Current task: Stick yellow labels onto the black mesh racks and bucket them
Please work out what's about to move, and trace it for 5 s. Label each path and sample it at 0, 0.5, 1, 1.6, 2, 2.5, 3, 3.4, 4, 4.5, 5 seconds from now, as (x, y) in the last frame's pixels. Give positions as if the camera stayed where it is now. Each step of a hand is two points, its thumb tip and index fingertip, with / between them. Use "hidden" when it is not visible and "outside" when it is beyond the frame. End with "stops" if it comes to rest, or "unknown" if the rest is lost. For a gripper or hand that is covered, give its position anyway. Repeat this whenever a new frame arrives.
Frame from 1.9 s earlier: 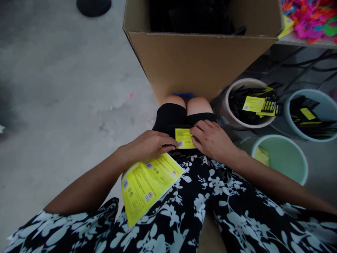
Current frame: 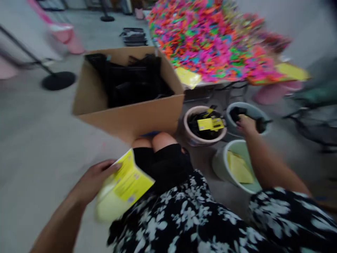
yellow label backing sheet: hidden (126, 159) (128, 170) (129, 167) (128, 165) (130, 166) (127, 173) (32, 247) outside outside (129, 247)
yellow barcode label: hidden hidden hidden hidden hidden hidden (137, 155) (148, 162) (154, 190) (154, 193) (156, 193)
right hand: (239, 112)/(235, 116) (141, 155)/(143, 137) (143, 154)/(137, 152) (144, 155)/(140, 157) (143, 160)/(140, 157) (147, 152)/(145, 157) (158, 141)/(162, 147) (173, 161)/(172, 159) (174, 197)/(170, 196) (175, 199)/(169, 198) (176, 199)/(171, 197)

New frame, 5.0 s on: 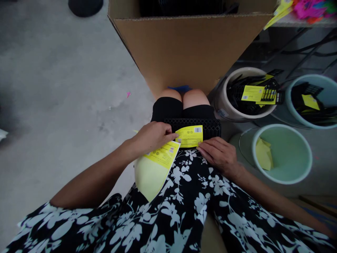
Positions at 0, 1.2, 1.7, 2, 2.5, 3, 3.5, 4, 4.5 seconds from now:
yellow label backing sheet: (154, 169) (147, 170) (157, 149) (163, 135) (176, 106) (182, 88) (179, 103) (178, 114) (179, 119)
black mesh rack: (190, 131) (186, 132) (274, 90) outside (314, 100) stops
yellow barcode label: (189, 136) (184, 134) (268, 89) (333, 87) (314, 99) stops
yellow barcode label: hidden hidden hidden hidden (164, 85) (189, 72) (190, 79) (179, 83) (179, 88)
left hand: (178, 135)/(168, 140) (178, 146)/(167, 134) unknown
right hand: (200, 150)/(197, 147) (197, 148)/(203, 123) (283, 101)/(299, 95) outside (183, 102)/(178, 103) (205, 90)/(226, 67) (174, 105)/(171, 90) (178, 100)/(175, 93) (173, 104)/(173, 96)

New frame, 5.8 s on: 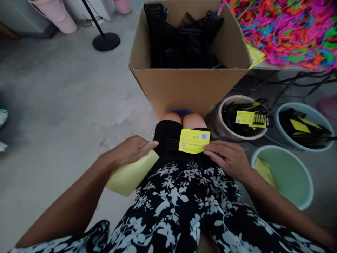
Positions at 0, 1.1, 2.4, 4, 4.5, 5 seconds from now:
yellow label backing sheet: (132, 174) (142, 173) (141, 172) (178, 120) (285, 151) (265, 163)
black mesh rack: (185, 149) (185, 149) (185, 150) (293, 122) stops
yellow barcode label: (194, 141) (193, 150) (182, 151) (294, 121) stops
left hand: (154, 145)/(141, 157) (177, 150)/(176, 145) (182, 153)/(181, 140) (190, 96)/(179, 86) (211, 104)/(211, 93) (188, 54)/(185, 59)
right hand: (207, 152)/(204, 150) (202, 155)/(199, 152) (188, 157)/(187, 142) (196, 145)/(203, 109) (297, 139)/(275, 138) unknown

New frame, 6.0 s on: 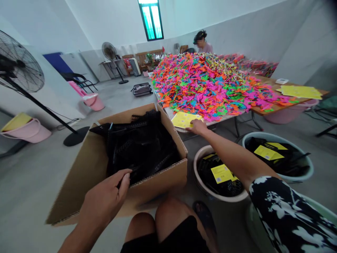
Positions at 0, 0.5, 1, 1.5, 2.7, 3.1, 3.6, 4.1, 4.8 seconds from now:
yellow label backing sheet: (186, 120) (185, 119) (188, 114) outside outside outside outside outside outside
left hand: (128, 175)/(130, 172) (127, 176)/(129, 172) (128, 192)/(127, 178) outside outside outside outside outside outside
right hand: (186, 128)/(190, 125) (187, 125)/(189, 123) (200, 123)/(199, 123) outside outside outside outside outside outside

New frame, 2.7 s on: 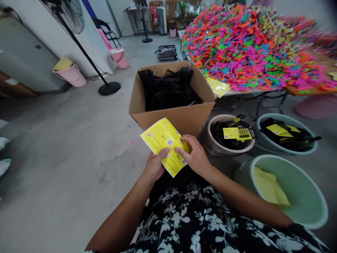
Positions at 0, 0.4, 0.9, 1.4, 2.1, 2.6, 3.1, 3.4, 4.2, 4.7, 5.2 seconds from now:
yellow label backing sheet: (166, 145) (167, 150) (170, 154) (165, 154) (146, 148) (146, 222) (150, 219) (151, 217) (153, 214) (153, 216) (154, 216)
yellow barcode label: hidden hidden hidden (189, 150) (197, 146) (197, 176) (193, 178) (193, 178) (196, 176) (195, 176) (191, 175)
left hand: (170, 149)/(170, 141) (174, 153)/(172, 144) (175, 157)/(175, 149) (169, 158)/(168, 148) (141, 154)/(136, 145) (165, 188)/(165, 185) (172, 188)/(180, 174) stops
right hand: (177, 150)/(179, 140) (181, 152)/(178, 150) (183, 152)/(181, 153) (189, 147)/(190, 151) (208, 147)/(208, 150) (205, 174)/(200, 174) (198, 173)/(195, 173) (199, 173)/(195, 173) (200, 176)/(196, 175) (200, 174)/(201, 173) (192, 193)/(189, 170)

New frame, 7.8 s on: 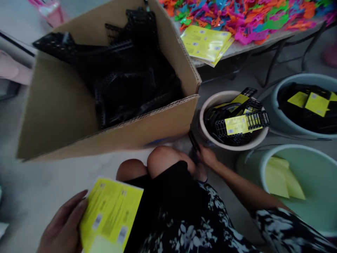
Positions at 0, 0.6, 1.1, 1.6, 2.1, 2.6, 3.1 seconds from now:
yellow label backing sheet: (111, 216) outside outside (111, 240) (107, 248) outside outside
left hand: (93, 198)/(86, 193) outside outside/(38, 244) outside/(111, 216) outside/(126, 218) outside/(128, 224) outside/(128, 229)

